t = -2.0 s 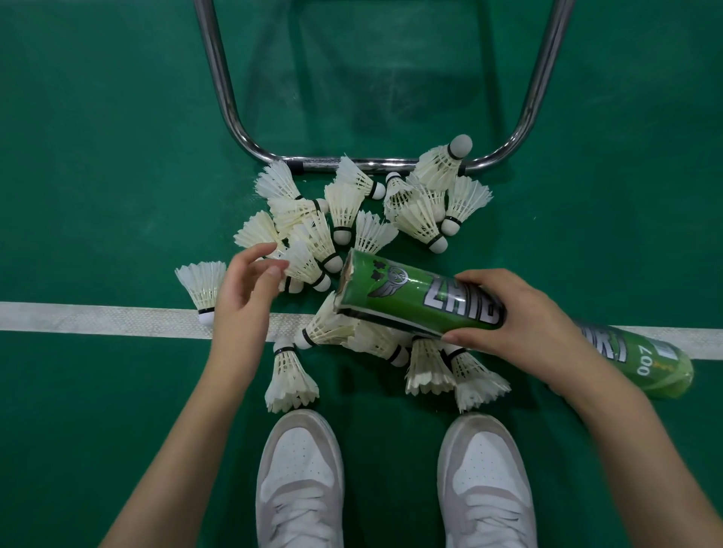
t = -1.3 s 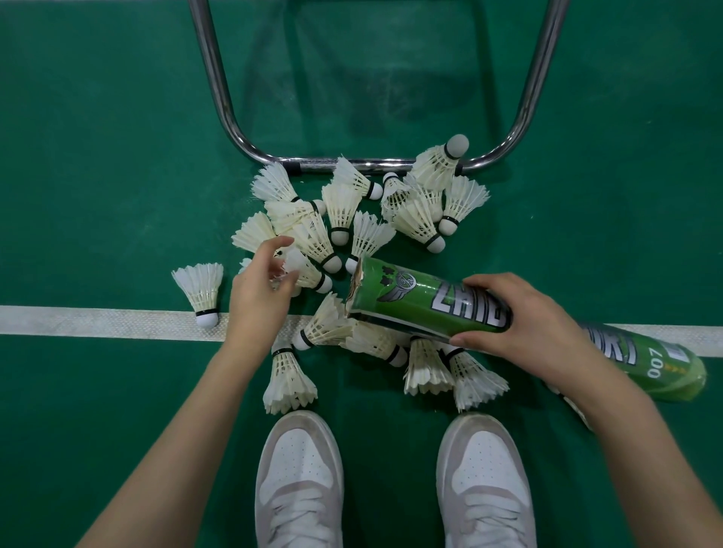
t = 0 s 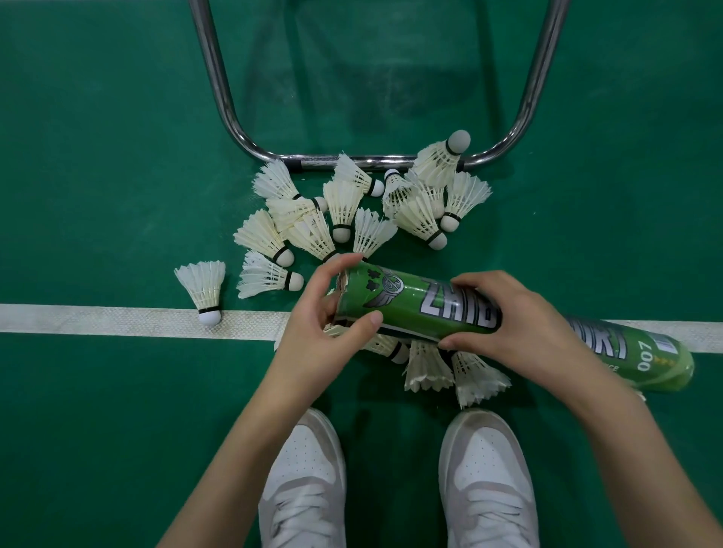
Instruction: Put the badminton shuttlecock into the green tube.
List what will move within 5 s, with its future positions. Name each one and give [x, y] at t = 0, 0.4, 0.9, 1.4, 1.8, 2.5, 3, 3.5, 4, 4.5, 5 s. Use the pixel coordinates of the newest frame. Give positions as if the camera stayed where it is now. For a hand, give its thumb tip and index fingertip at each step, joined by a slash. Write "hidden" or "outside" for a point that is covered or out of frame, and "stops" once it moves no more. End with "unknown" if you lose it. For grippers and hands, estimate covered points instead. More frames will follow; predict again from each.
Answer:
green shuttlecock tube: [514, 328] [502, 327] [499, 329] [498, 325] [512, 324] [513, 325] [513, 330] [515, 333] [516, 332] [517, 336] [514, 330]
white feather shuttlecock: [268, 276] [268, 276] [268, 276] [268, 276] [268, 276] [283, 282] [304, 283] hidden hidden hidden hidden
left hand: [380, 314]/[367, 256] [383, 321]/[380, 248] [385, 323]/[387, 259] [318, 273]/[302, 225] [252, 284]/[249, 248] [271, 287]/[262, 250] [304, 292]/[280, 247] [358, 316]/[340, 257] [382, 317]/[365, 246] [398, 322]/[392, 248] [358, 275]/[351, 233]
right hand: [439, 344]/[445, 280] [425, 352]/[433, 283] [427, 356]/[426, 286] [423, 348]/[430, 279] [436, 343]/[444, 279] [435, 342]/[444, 278] [432, 348]/[441, 284] [435, 350]/[442, 286] [439, 354]/[446, 288] [433, 360]/[440, 290] [434, 349]/[442, 283]

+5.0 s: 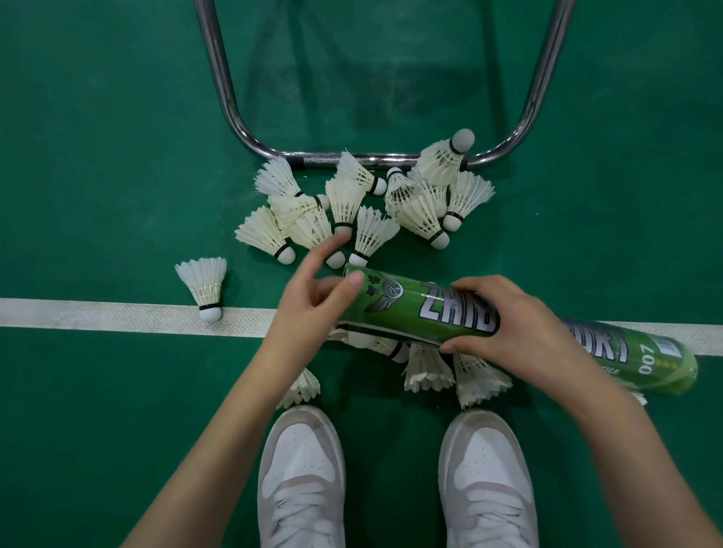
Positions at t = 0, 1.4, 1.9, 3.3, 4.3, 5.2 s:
green shuttlecock tube: [517, 331] [529, 328] [527, 329] [529, 335] [548, 335] [546, 337]
white feather shuttlecock: [315, 233] [320, 241] [328, 264] hidden hidden hidden
white feather shuttlecock: [337, 334] [337, 334] [337, 334] hidden [333, 318] [317, 287]
left hand: [361, 273]/[355, 231] [303, 238]/[297, 207] [311, 263]/[296, 223] [408, 330]/[390, 244] [327, 305]/[336, 266] [318, 281]/[318, 244]
right hand: [437, 349]/[445, 283] [446, 343]/[458, 280] [445, 343]/[458, 280] [446, 354]/[456, 288] [464, 346]/[477, 284] [461, 349]/[475, 287]

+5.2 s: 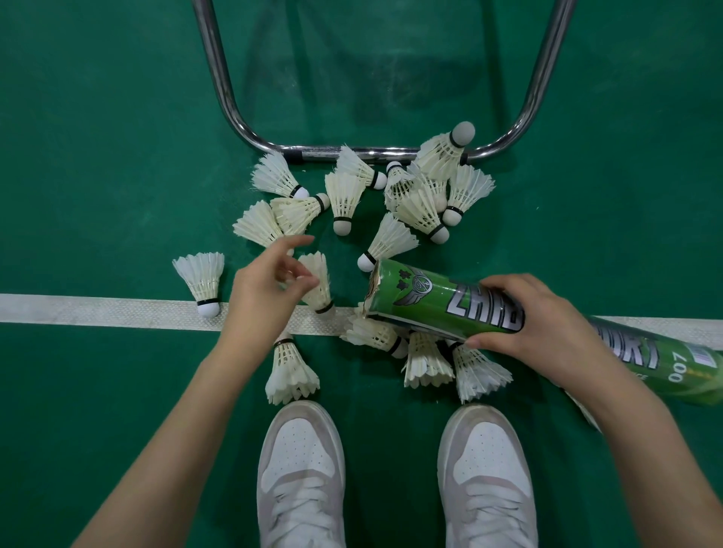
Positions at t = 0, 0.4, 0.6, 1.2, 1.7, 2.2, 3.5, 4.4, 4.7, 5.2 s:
green shuttlecock tube: [547, 332] [539, 334] [533, 334] [536, 334] [536, 336] [525, 333] [533, 328] [572, 334] [566, 334] [555, 335]
white feather shuttlecock: [316, 282] [333, 261] [351, 282] hidden hidden hidden hidden hidden hidden hidden
white feather shuttlecock: [389, 241] [389, 241] [389, 241] [389, 241] [389, 241] [389, 241] [389, 241] [391, 245] [357, 249] [376, 268]
left hand: [318, 277]/[318, 239] [314, 250]/[301, 223] [349, 275]/[335, 243] [387, 309]/[370, 257] [399, 317]/[378, 249] [405, 321]/[386, 242] [392, 264]/[381, 218] [375, 237]/[402, 195] [355, 234]/[351, 191] [370, 263]/[345, 212]
right hand: [461, 345]/[476, 283] [452, 347]/[465, 286] [447, 347]/[461, 286] [449, 349]/[463, 285] [447, 352]/[461, 288] [440, 352]/[452, 288] [452, 345]/[465, 281] [492, 340]/[509, 280] [488, 342]/[506, 282] [473, 348]/[488, 284]

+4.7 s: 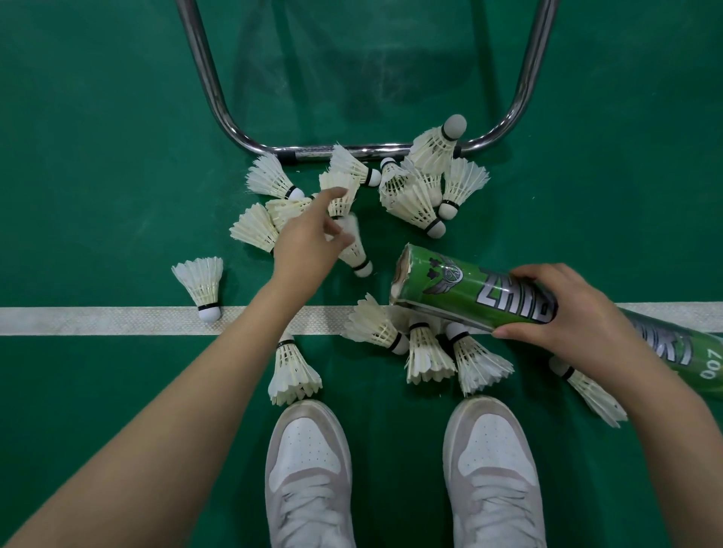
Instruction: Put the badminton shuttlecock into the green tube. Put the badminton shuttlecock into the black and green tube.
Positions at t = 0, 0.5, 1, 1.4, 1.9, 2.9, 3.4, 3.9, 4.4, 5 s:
green shuttlecock tube: [567, 323] [555, 325] [546, 323] [537, 312] [517, 268] [462, 56] [525, 11] outside outside outside
white feather shuttlecock: [354, 247] [373, 265] hidden hidden hidden hidden hidden hidden hidden hidden
left hand: [351, 232]/[346, 189] [366, 261]/[339, 211] [414, 305]/[385, 230] [425, 308]/[396, 211] [435, 273]/[409, 134] outside outside outside outside unknown
right hand: [489, 335]/[504, 274] [474, 341]/[487, 277] [461, 342]/[474, 274] [464, 339]/[469, 267] [457, 299]/[471, 229] [437, 96]/[457, 51] outside outside outside outside

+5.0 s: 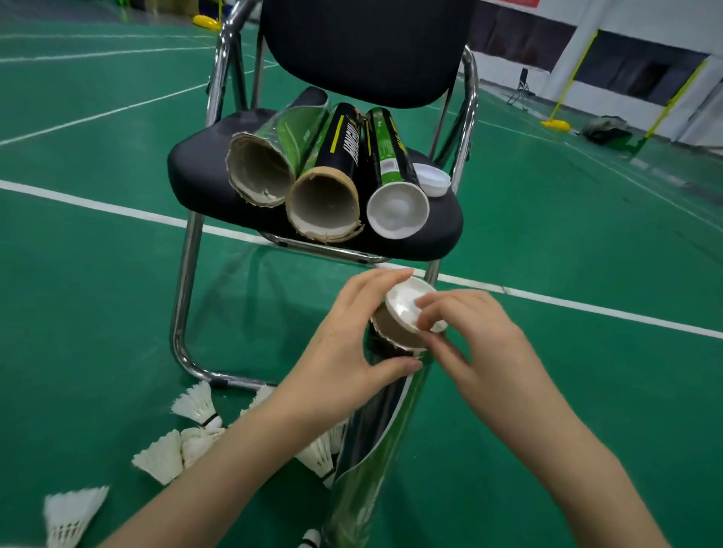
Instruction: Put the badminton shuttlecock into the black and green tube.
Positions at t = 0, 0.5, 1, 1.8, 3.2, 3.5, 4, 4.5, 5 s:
green shuttlecock tube: [375, 429] [382, 440] [382, 439] [392, 451] [548, 454] hidden hidden outside [205, 76]
black and green tube: [333, 162] [333, 162] [333, 162] [333, 162] [333, 162] [333, 162] [333, 162] [333, 162] [331, 142]
white plastic tube lid: [415, 304] [418, 334] [413, 331] [430, 344] [555, 344] hidden hidden [115, 5] [177, 131]
left hand: [423, 361]/[419, 270] [430, 377]/[422, 306] [419, 338]/[423, 309] [422, 354]/[435, 321] [557, 377]/[525, 304] unknown
right hand: [419, 339]/[419, 336] [430, 362]/[423, 355] [423, 367]/[409, 324] [415, 343]/[412, 297] [632, 353]/[613, 328] unknown

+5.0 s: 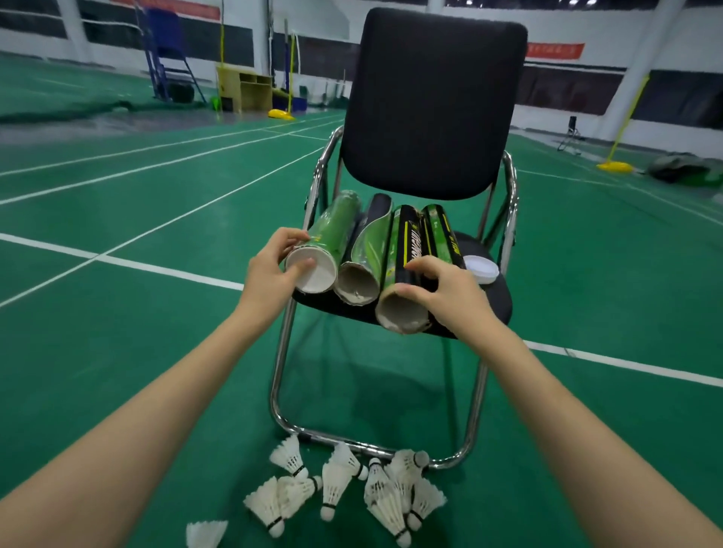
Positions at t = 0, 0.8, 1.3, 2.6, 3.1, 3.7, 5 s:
green shuttlecock tube: [329, 235] [332, 280] [332, 280] [332, 280] hidden hidden hidden
black and green tube: [404, 260] [413, 257] [421, 163] [481, 513] outside outside outside
white plastic tube lid: [311, 269] [316, 285] [316, 285] [316, 285] hidden hidden hidden
left hand: [314, 259]/[311, 239] [409, 310]/[403, 231] [409, 211]/[354, 120] [374, 455]/[374, 434] [355, 531]/[355, 510] outside outside
right hand: [392, 285]/[401, 267] [417, 245]/[411, 235] [458, 214]/[466, 156] [442, 528]/[434, 452] outside/[430, 519] outside outside

